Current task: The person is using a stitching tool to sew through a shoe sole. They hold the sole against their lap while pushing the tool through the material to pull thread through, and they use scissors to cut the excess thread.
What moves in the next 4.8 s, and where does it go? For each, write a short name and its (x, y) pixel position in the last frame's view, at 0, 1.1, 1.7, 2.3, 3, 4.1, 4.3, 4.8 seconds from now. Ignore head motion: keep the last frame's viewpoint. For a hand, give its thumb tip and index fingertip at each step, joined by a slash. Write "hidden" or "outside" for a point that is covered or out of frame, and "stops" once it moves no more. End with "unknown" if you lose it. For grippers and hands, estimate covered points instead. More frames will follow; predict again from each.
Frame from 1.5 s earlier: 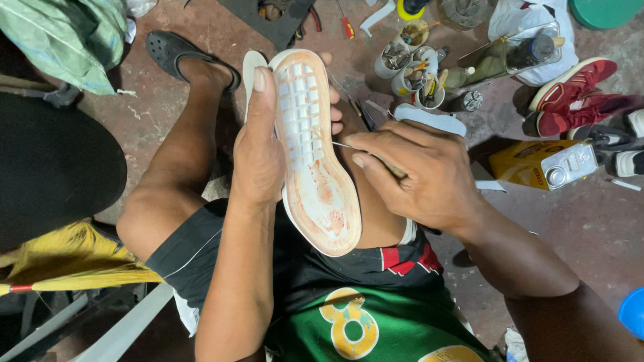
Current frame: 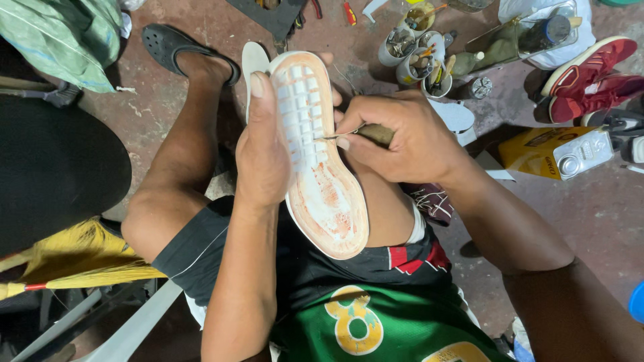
wooden-handled stitching awl: (368, 134) (370, 166) (351, 150) (350, 145) (369, 144) (359, 136) (360, 137) (357, 145)
thin white thread: (342, 76) (335, 115) (330, 65) (330, 65) (330, 65) (330, 65) (331, 78) (333, 103)
left hand: (249, 79)/(320, 67) (225, 85)/(306, 60) (227, 85)/(307, 67) (231, 97)/(306, 71) (221, 93)/(301, 69) (219, 87)/(305, 68) (224, 78)/(313, 67) (228, 83)/(316, 73)
right hand: (346, 142)/(345, 132) (342, 170)/(338, 158) (344, 155)/(336, 144) (354, 156)/(329, 125) (357, 141)/(336, 121) (331, 155)/(340, 141) (327, 159)/(335, 138) (318, 164)/(352, 147)

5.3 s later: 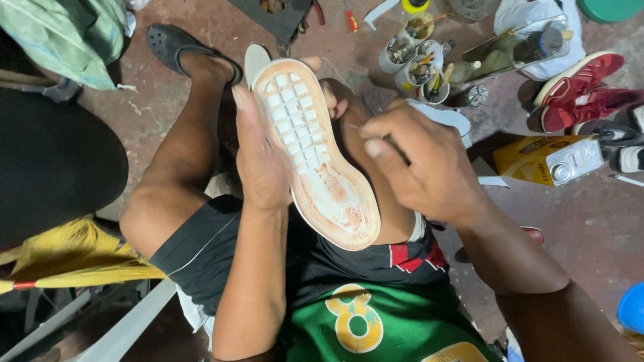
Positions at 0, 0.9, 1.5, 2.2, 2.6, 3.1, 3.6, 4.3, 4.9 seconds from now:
white and tan shoe sole: (314, 157) (320, 159) (318, 160) (264, 169) (233, 164) (246, 170) (229, 176) (249, 180) (266, 168)
wooden-handled stitching awl: (387, 144) (358, 141) (346, 137) (297, 102) (269, 82) (273, 136) (237, 147) (256, 139) (241, 148)
thin white thread: (347, 124) (334, 62) (334, 62) (265, 149) (249, 104) (260, 79) (260, 79) (260, 79) (241, 99)
left hand: (229, 89)/(311, 71) (238, 101)/(313, 77) (240, 98)/(314, 77) (161, 131)/(210, 87) (144, 142)/(191, 98) (161, 153)/(209, 105) (147, 171)/(194, 116) (167, 147)/(207, 112) (173, 147)/(206, 107)
right hand: (370, 143)/(370, 128) (362, 152)/(346, 128) (349, 142)/(361, 138) (271, 204)/(306, 191) (264, 94)/(243, 61) (264, 138)/(238, 128) (250, 151)/(219, 144) (247, 160)/(247, 142) (243, 165)/(270, 159)

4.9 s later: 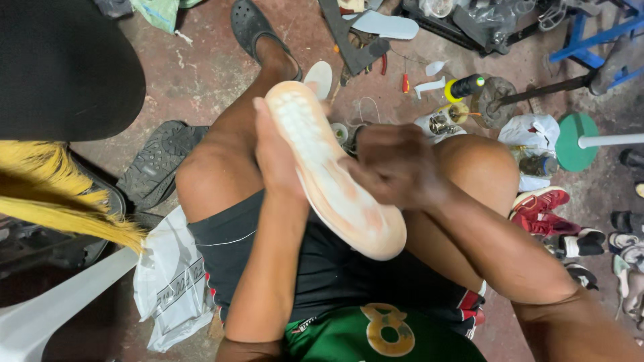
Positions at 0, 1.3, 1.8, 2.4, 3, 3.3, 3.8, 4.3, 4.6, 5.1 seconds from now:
white and tan shoe sole: (330, 171) (314, 163) (312, 161) (320, 167) (332, 174) (339, 173) (332, 174) (313, 164) (317, 173) (312, 171)
wooden-handled stitching awl: (352, 146) (368, 141) (356, 150) (368, 146) (367, 146) (365, 141) (378, 130) (391, 109) (366, 144) (363, 149)
thin white thread: (366, 105) hidden (379, 102) (379, 102) (379, 102) (368, 109) (350, 122) (367, 121) (313, 156) (310, 153)
left hand: (255, 103)/(309, 88) (240, 109)/(307, 96) (237, 117)/(302, 96) (252, 118)/(318, 105) (267, 107)/(332, 103) (277, 106)/(335, 105) (262, 103)/(330, 99) (248, 115)/(309, 102) (253, 122)/(315, 110) (242, 125)/(308, 108)
right hand: (342, 161)/(376, 171) (356, 141)/(347, 130) (349, 147)/(329, 129) (347, 142)/(349, 137) (338, 156)/(359, 145) (336, 159)/(358, 142) (351, 135)/(364, 145) (402, 93)/(382, 103) (348, 143)/(340, 123) (343, 145)/(331, 127)

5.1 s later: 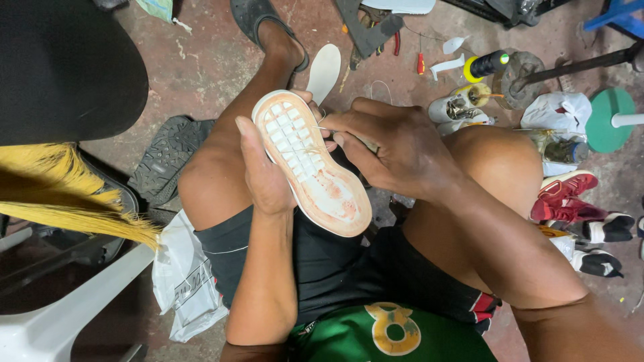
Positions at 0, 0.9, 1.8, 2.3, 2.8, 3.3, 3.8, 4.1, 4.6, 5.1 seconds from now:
white and tan shoe sole: (310, 165) (319, 170) (316, 169) (317, 166) (316, 172) (319, 184) (318, 178) (324, 179) (311, 164) (305, 165)
wooden-handled stitching awl: (363, 142) (364, 131) (376, 123) (370, 136) (367, 132) (376, 127) (386, 120) (383, 113) (399, 119) (394, 126)
thin white thread: (306, 149) (332, 153) (364, 111) (383, 85) (383, 85) (413, 109) (348, 124) (349, 107) (356, 141) (369, 119)
left hand: (232, 120)/(303, 97) (244, 114)/(316, 101) (246, 114)/(313, 103) (250, 118)/(313, 100) (256, 112)/(322, 106) (278, 103)/(338, 125) (263, 113)/(328, 117) (270, 118)/(331, 113) (240, 108)/(306, 99) (233, 113)/(306, 102)
right hand: (341, 138)/(328, 120) (341, 135)/(339, 135) (363, 114)/(350, 101) (354, 133)/(340, 116) (347, 134)/(350, 128) (461, 78)/(459, 103) (353, 122)/(358, 101) (346, 97)/(361, 98) (366, 127)/(367, 131) (370, 123)/(360, 104)

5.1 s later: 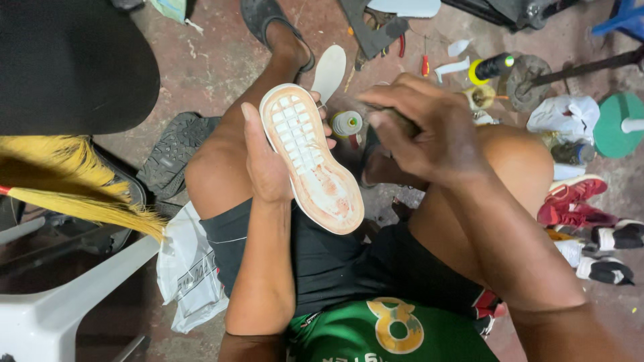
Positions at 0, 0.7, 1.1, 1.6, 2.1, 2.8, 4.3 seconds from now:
white and tan shoe sole: (310, 160) (314, 162) (319, 165) (322, 167) (320, 158) (328, 184) (321, 172)
wooden-handled stitching awl: (397, 121) (369, 137) (375, 131) (377, 130) (367, 133) (387, 129) (398, 130)
thin white thread: (374, 114) (393, 82) (393, 82) (393, 82) (393, 82) (393, 82) (369, 118)
left hand: (239, 108)/(311, 97) (251, 116)/(316, 102) (260, 114)/(325, 105) (257, 112)/(326, 103) (261, 116)/(321, 102) (281, 106)/(346, 120) (275, 103)/(339, 110)
right hand: (374, 118)/(364, 99) (346, 131)/(326, 105) (346, 126)/(337, 112) (356, 126)/(338, 106) (360, 134)/(342, 107) (367, 139)/(363, 136) (361, 132)/(365, 99)

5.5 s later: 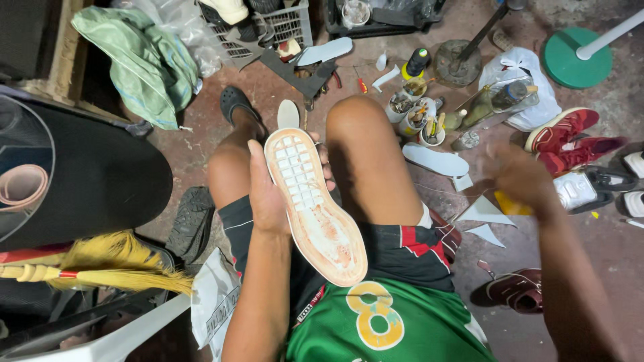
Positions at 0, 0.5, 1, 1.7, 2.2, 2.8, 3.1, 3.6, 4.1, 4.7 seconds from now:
white and tan shoe sole: (313, 206) (341, 218) (328, 215) (327, 213) (327, 207) (319, 209) stops
wooden-handled stitching awl: (483, 186) (450, 187) (362, 170) (362, 156) (361, 168) (434, 141) (355, 159) (336, 154) (352, 153) hidden
thin white thread: hidden hidden (325, 79) (325, 79) (325, 79) (350, 145) (342, 128) (320, 74) (320, 74) (274, 160)
left hand: (246, 143)/(313, 138) (292, 157)/(348, 154) (285, 162)/(332, 161) (282, 164)/(332, 165) (284, 165)/(331, 162) (269, 165)/(319, 160) (279, 167)/(326, 166) (279, 168)/(326, 165) (276, 168)/(329, 171) (272, 167)/(321, 162)
right hand: (489, 158)/(484, 149) (446, 190)/(439, 184) (354, 169)/(343, 157) (348, 163)/(343, 156) (338, 188)/(356, 173) (451, 99)/(426, 119) (347, 161)/(333, 145) (348, 160)/(333, 148) (340, 157)/(342, 157) (384, 128)/(380, 127)

